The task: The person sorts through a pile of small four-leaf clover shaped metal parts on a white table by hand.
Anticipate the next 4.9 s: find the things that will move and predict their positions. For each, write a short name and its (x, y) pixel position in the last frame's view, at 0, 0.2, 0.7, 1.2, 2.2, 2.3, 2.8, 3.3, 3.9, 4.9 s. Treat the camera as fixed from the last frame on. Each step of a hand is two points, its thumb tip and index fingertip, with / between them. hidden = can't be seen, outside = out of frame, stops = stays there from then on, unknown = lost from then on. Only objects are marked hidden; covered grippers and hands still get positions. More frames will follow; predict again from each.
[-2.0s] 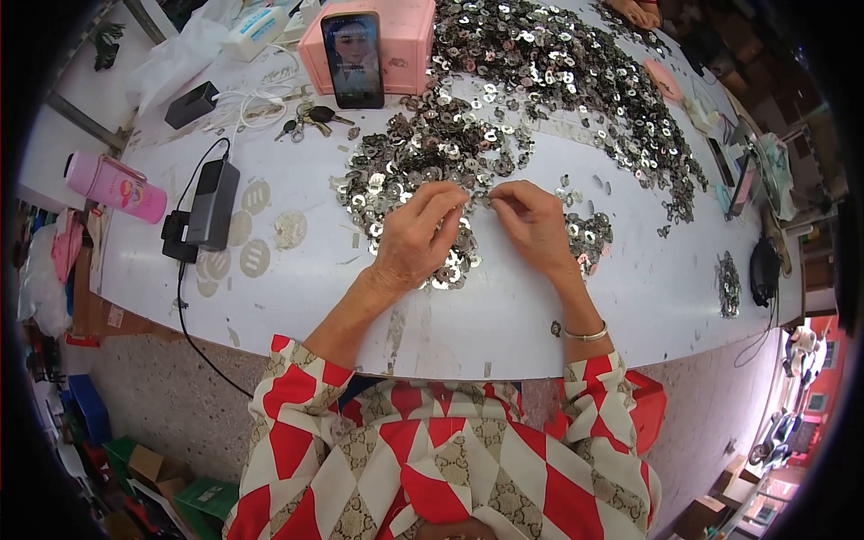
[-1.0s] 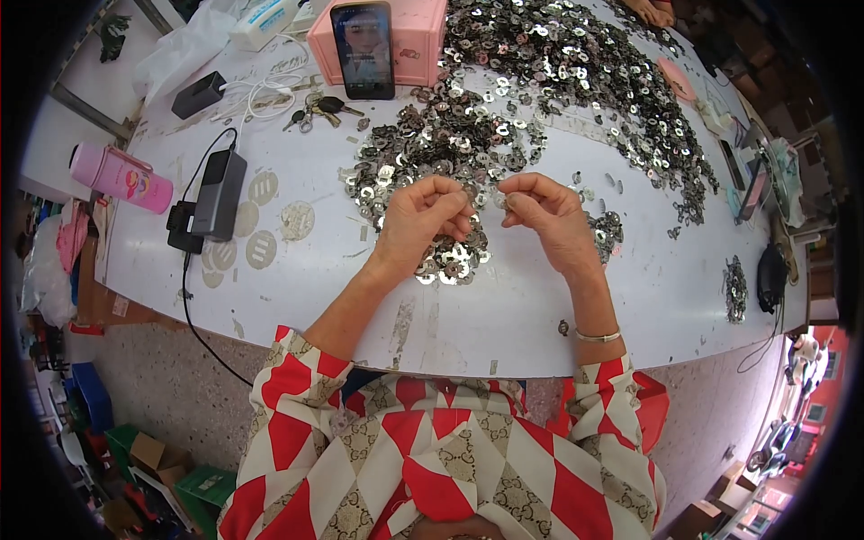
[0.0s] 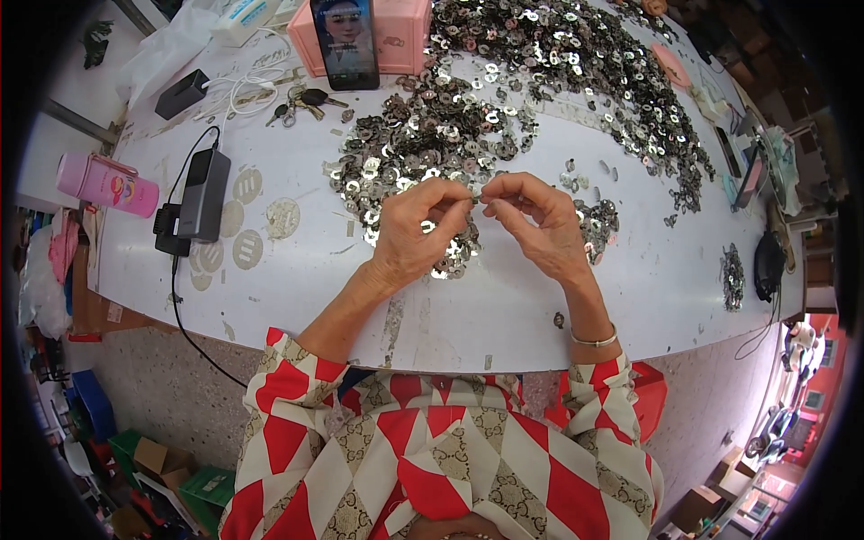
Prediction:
small clover-shaped metal part: hidden hidden hidden hidden (501, 189) (493, 194) (481, 192) (478, 193) (482, 195) (486, 188)
left hand: (463, 205)/(466, 199) (464, 209)/(470, 200) (455, 196)/(458, 187) (439, 182)/(440, 174) (470, 200)/(468, 186) (472, 204)/(473, 189) (471, 201)/(463, 195) stops
right hand: (495, 206)/(486, 192) (492, 209)/(486, 197) (556, 218)/(556, 214) (525, 188)/(528, 172) (509, 183)/(507, 187) (499, 190)/(495, 194) (490, 195)/(483, 194) (490, 196)/(486, 192) (494, 195)/(488, 188) (504, 193)/(497, 181)

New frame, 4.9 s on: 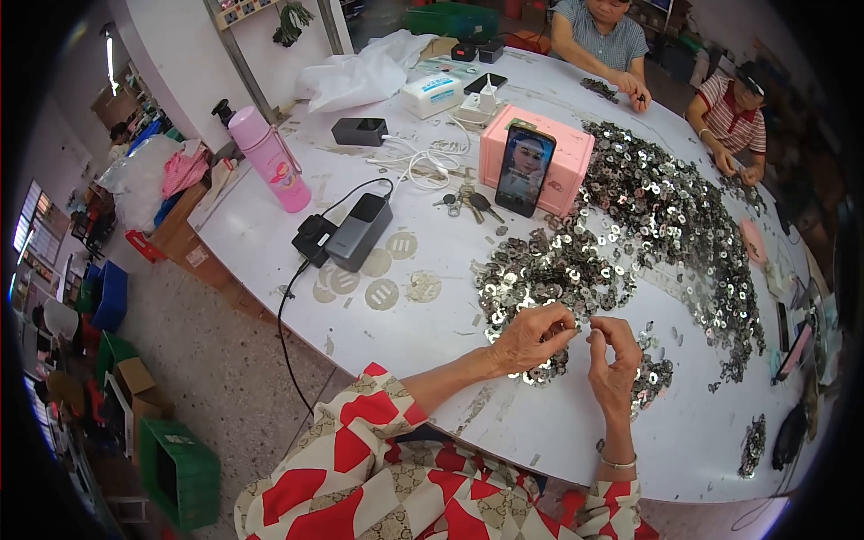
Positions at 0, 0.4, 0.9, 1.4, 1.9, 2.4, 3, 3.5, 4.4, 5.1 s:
left hand: (572, 333)/(566, 329) (572, 335)/(570, 331) (572, 336)/(568, 331) (570, 335)/(568, 328) (569, 340)/(570, 331) (571, 337)/(573, 329) (573, 343)/(574, 334) (562, 333)/(569, 329) (555, 309)/(561, 303) (559, 325)/(564, 318)
right hand: (597, 334)/(595, 323) (589, 337)/(587, 327) (589, 334)/(588, 324) (584, 336)/(585, 326) (584, 338)/(584, 329) (589, 337)/(588, 328) (585, 338)/(585, 330) (600, 326)/(581, 323) (626, 335)/(626, 327) (582, 326)/(585, 319)

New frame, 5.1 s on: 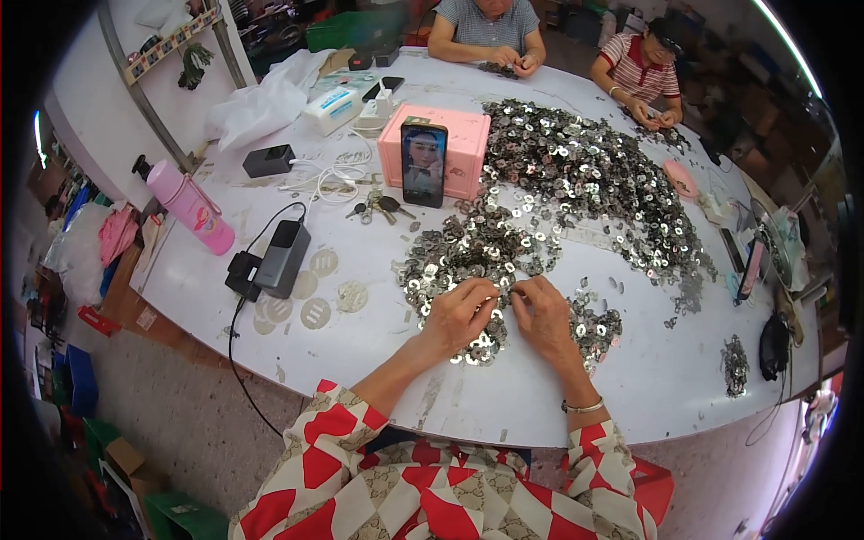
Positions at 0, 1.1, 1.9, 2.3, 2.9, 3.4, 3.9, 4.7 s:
small clover-shaped metal part: (509, 289) (500, 295) (527, 297) hidden hidden hidden hidden hidden
right hand: (515, 297)/(517, 290) (511, 294)/(502, 289) (536, 297)/(531, 287) (531, 298)/(536, 289) (511, 300)/(517, 285) (516, 298)/(511, 286) (538, 305)/(542, 299) (524, 296)/(526, 292)

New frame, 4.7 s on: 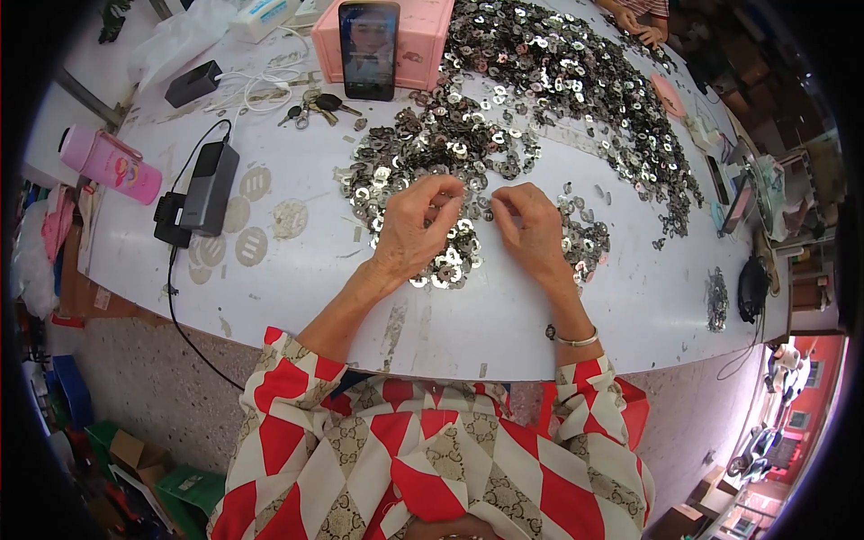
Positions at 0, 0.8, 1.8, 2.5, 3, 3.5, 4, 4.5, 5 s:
small clover-shaped metal part: hidden hidden hidden hidden hidden hidden (490, 191) (482, 200) (478, 207)
left hand: (456, 204)/(460, 188) (474, 211)/(479, 206) (462, 203)/(464, 197) (468, 222)/(473, 210) (466, 219)/(472, 209) (458, 212)/(465, 201) (461, 214)/(468, 200) (469, 211)/(473, 201) (467, 214)/(465, 211)
right hand: (498, 203)/(500, 199) (506, 199)/(495, 211) (501, 211)/(505, 207) (504, 209)/(500, 206) (537, 206)/(543, 198) (512, 197)/(514, 180) (500, 199)/(498, 185) (491, 204)/(485, 189) (488, 208)/(487, 205)

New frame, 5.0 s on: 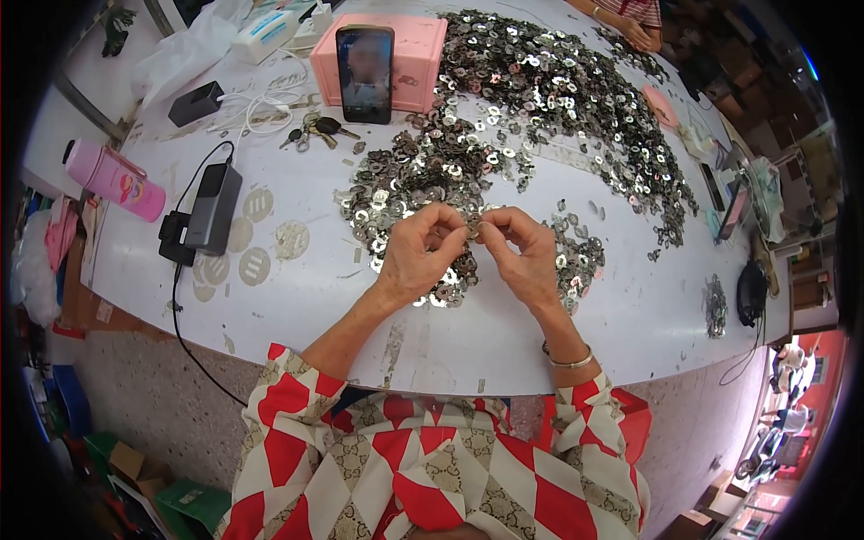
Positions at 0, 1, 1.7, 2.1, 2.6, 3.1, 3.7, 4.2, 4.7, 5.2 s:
small clover-shaped metal part: (474, 227) (489, 215) hidden hidden hidden hidden hidden hidden hidden hidden
small clover-shaped metal part: hidden hidden hidden hidden hidden (501, 210) (472, 233) (468, 237) hidden hidden
left hand: (463, 234)/(461, 231) (468, 240)/(465, 244) (452, 249)/(463, 243) (461, 250)/(474, 241) (461, 239)/(470, 229) (462, 238)/(467, 224) (466, 237)/(466, 230) (452, 232)/(463, 223) (455, 229)/(462, 213) (456, 238)/(463, 220)
right hand: (483, 227)/(482, 225) (495, 223)/(490, 225) (541, 226)/(553, 212) (497, 239)/(485, 229) (532, 215)/(535, 207) (506, 211)/(507, 205) (485, 229)/(479, 219) (483, 231)/(470, 224) (521, 216)/(525, 206) (497, 217)/(499, 211)

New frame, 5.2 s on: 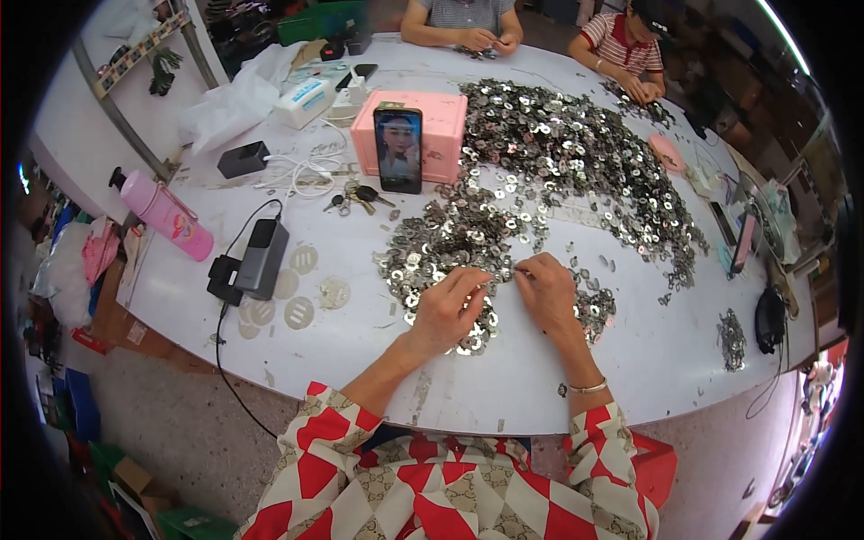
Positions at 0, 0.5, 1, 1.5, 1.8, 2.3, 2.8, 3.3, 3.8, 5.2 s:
small clover-shaped metal part: (514, 271) (499, 274) (500, 273) (498, 292) hidden hidden hidden hidden hidden hidden
small clover-shaped metal part: hidden hidden hidden hidden hidden hidden (519, 264) (493, 286) hidden hidden
right hand: (518, 273)/(520, 268) (502, 285)/(502, 270) (519, 270)/(507, 263) (507, 292)/(497, 284) (551, 278)/(553, 269) (523, 270)/(529, 252) (523, 266)/(517, 269) (499, 286)/(490, 293) (534, 283)/(531, 275) (506, 284)/(501, 278)

